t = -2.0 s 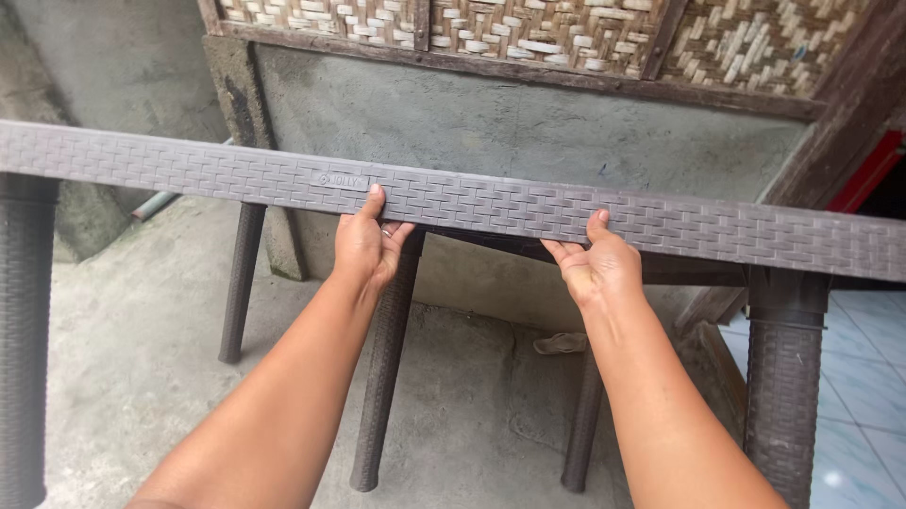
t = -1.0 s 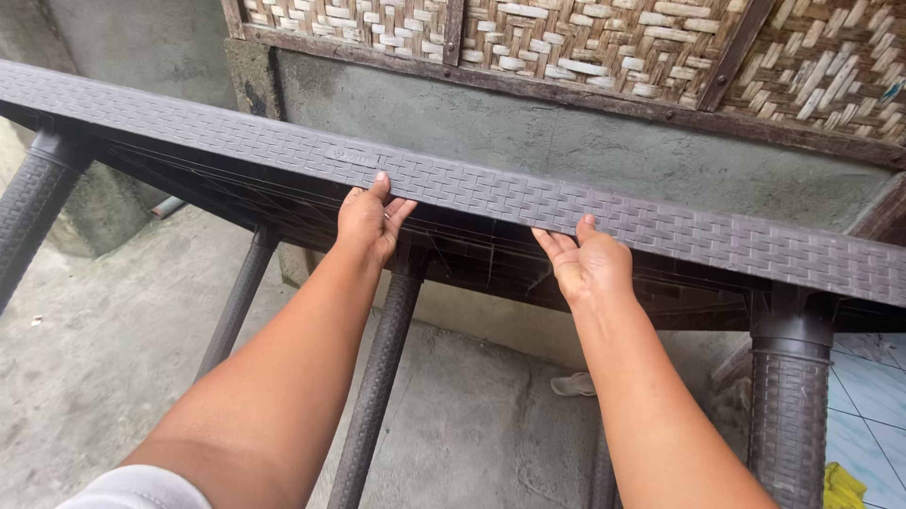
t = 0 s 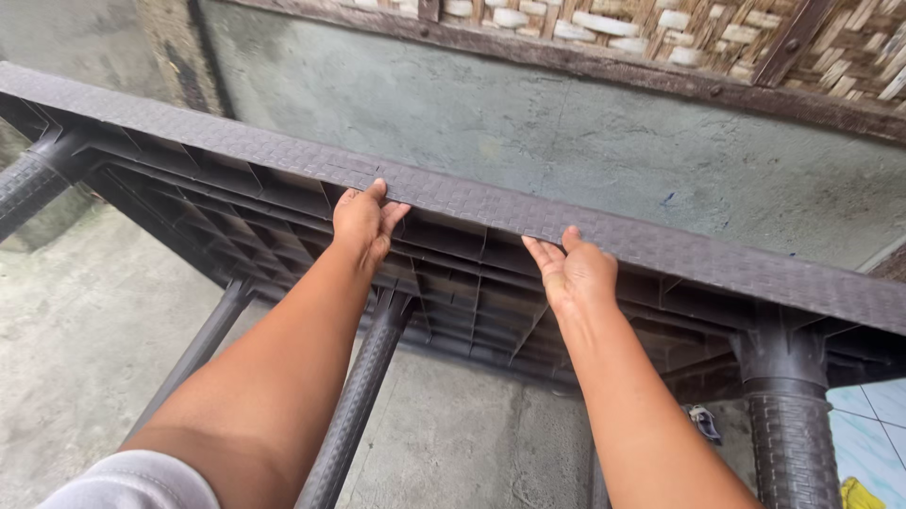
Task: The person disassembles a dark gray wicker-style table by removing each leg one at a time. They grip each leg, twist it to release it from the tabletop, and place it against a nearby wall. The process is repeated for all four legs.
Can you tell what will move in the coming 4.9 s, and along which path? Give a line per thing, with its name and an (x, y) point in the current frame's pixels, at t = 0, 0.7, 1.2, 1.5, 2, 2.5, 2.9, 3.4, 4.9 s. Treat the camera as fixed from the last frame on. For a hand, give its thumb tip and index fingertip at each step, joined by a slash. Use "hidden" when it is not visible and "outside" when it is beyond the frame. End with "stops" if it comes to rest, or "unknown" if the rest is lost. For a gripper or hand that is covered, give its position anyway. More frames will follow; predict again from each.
dark gray wicker-style table: (439, 287) (431, 295) (418, 290) (419, 287) (419, 278) stops
left hand: (378, 183)/(379, 187) (387, 177)/(394, 189) (366, 163)/(376, 175) (361, 158)/(368, 172) (362, 153)/(374, 167) (358, 149)/(364, 162) (362, 151)/(357, 159) (333, 147)/(333, 155) (370, 170)/(367, 177)
right hand: (569, 236)/(572, 233) (540, 219)/(544, 217) (530, 213)/(536, 216) (520, 213)/(529, 213) (529, 207)/(533, 203) (517, 206)/(521, 209) (523, 204)/(535, 218) (533, 203)/(540, 216) (521, 206)/(520, 210)

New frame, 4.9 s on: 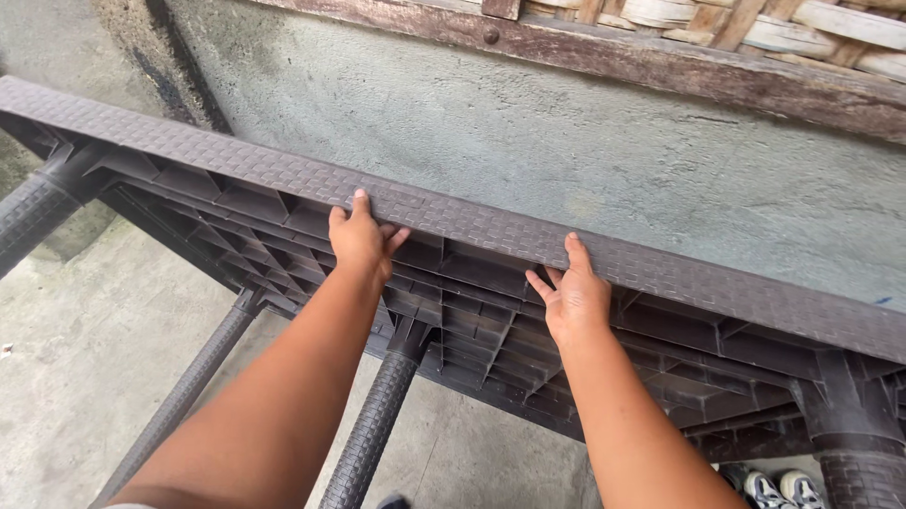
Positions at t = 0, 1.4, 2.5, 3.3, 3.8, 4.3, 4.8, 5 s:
left hand: (359, 196)/(359, 203) (351, 261)/(358, 262) outside outside outside outside outside outside
right hand: (568, 237)/(563, 237) (548, 260)/(558, 261) outside outside unknown

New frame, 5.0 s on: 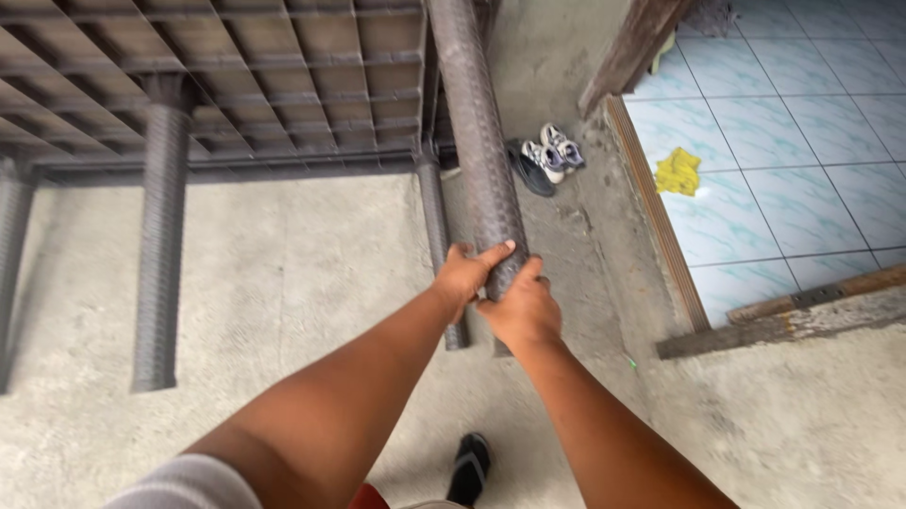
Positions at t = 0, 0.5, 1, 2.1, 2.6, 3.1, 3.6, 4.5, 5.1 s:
left hand: (512, 244)/(467, 248) (545, 245)/(501, 252) (548, 225)/(474, 231) (539, 244)/(467, 228) (549, 240)/(478, 225) (548, 235)/(495, 219) (557, 235)/(481, 219) (544, 221)/(533, 234) (536, 237)/(475, 241)
right hand: (476, 306)/(533, 263) (481, 300)/(539, 258) (515, 275)/(503, 283) (513, 276)/(511, 279) (512, 289)/(505, 284) (510, 285)/(506, 283) (528, 274)/(510, 284) (499, 308)/(547, 269) (500, 315)/(508, 288)

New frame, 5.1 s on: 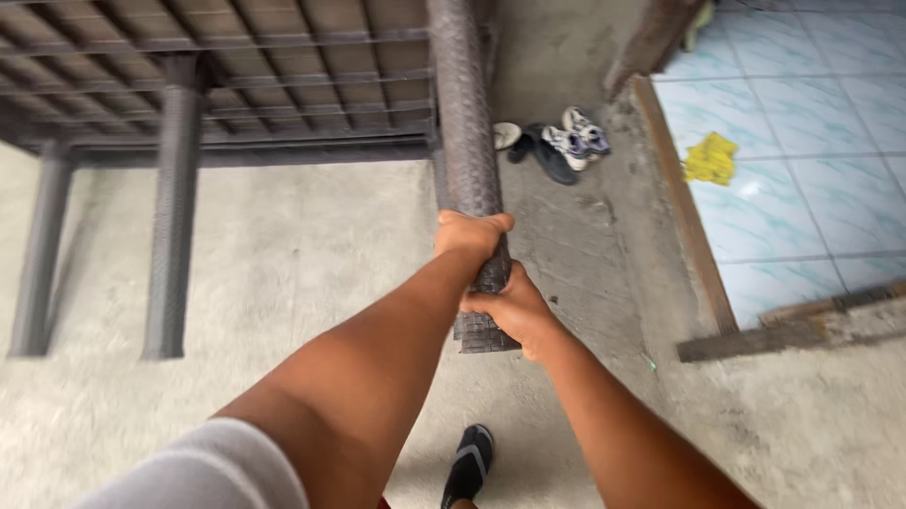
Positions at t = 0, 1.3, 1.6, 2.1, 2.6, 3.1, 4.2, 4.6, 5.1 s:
dark gray wicker-style table leg: (470, 156) (470, 156) (470, 156) (470, 156) (470, 156) (480, 190) (488, 217) (562, 155) (679, 74)
left hand: (507, 218)/(447, 219) (495, 191)/(479, 204) (499, 195)/(475, 211) (494, 182)/(495, 204) (510, 214)/(444, 205) (510, 194)/(499, 216) (417, 344)/(399, 260) (528, 241)/(511, 156) (654, 149)/(635, 75)
right hand: (454, 297)/(471, 270) (447, 273)/(506, 235) (451, 281)/(506, 238) (448, 269)/(489, 232) (458, 280)/(474, 251) (497, 360)/(525, 294) (411, 224)/(515, 206) (489, 180)/(579, 157) (739, 6)/outside

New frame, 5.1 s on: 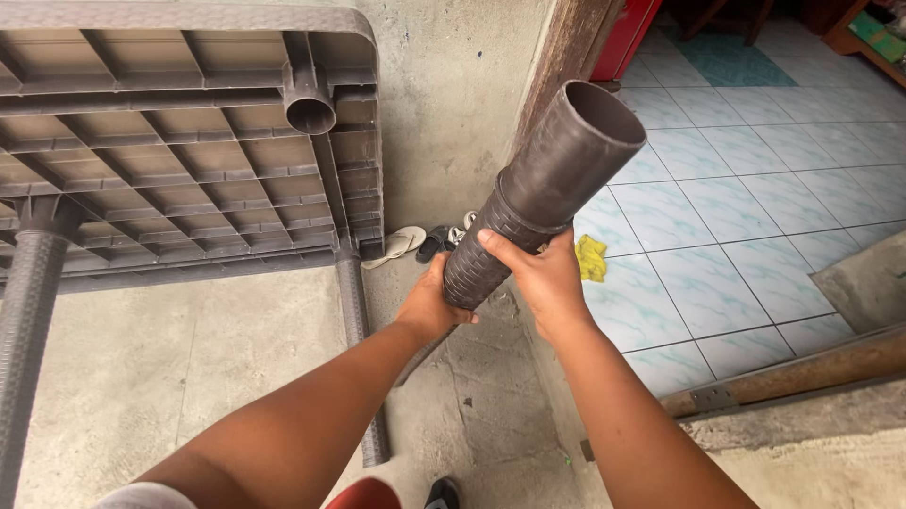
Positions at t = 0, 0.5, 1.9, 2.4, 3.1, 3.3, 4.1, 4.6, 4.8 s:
dark gray wicker-style table leg: (488, 257) (485, 184) (474, 181) (464, 170) (469, 185) stops
left hand: (475, 323)/(456, 256) (447, 205)/(427, 170) (436, 140)/(420, 135) (440, 144)/(424, 140) (410, 151)/(392, 146) (389, 158)/(368, 152) (382, 211)/(376, 195) (296, 410)/(287, 372) (178, 475)/(177, 430)
right hand: (485, 237)/(525, 205) (477, 152)/(516, 146) (467, 147)/(491, 158) (466, 128)/(477, 139) (420, 131)/(423, 144) (399, 132)/(406, 146) (375, 176)/(383, 183) (317, 341)/(336, 330) (214, 397)/(243, 377)

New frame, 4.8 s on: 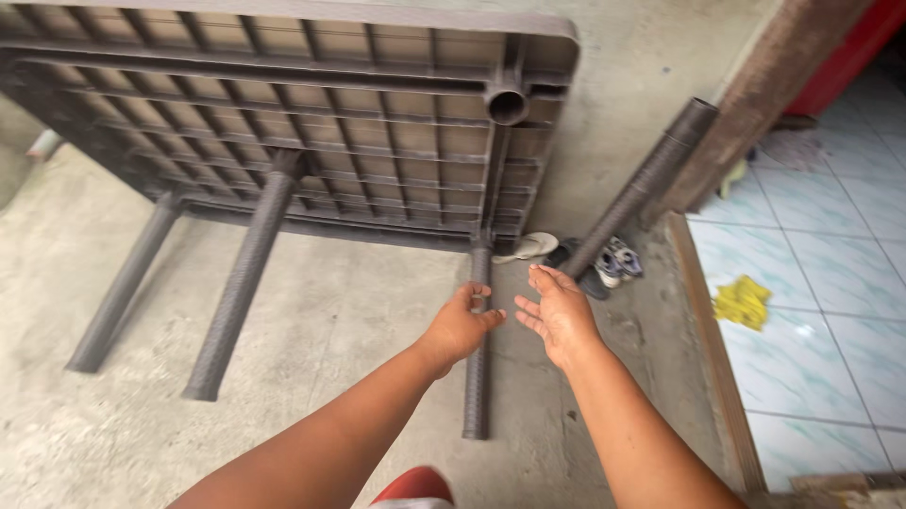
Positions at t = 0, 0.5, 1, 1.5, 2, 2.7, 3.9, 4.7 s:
left hand: (503, 315)/(487, 292) (295, 331)/(292, 305) (70, 333)/(80, 309) outside outside outside outside outside
right hand: (533, 268)/(532, 267) (325, 275)/(344, 273) (99, 272)/(137, 268) (23, 205)/(61, 209) outside outside outside outside

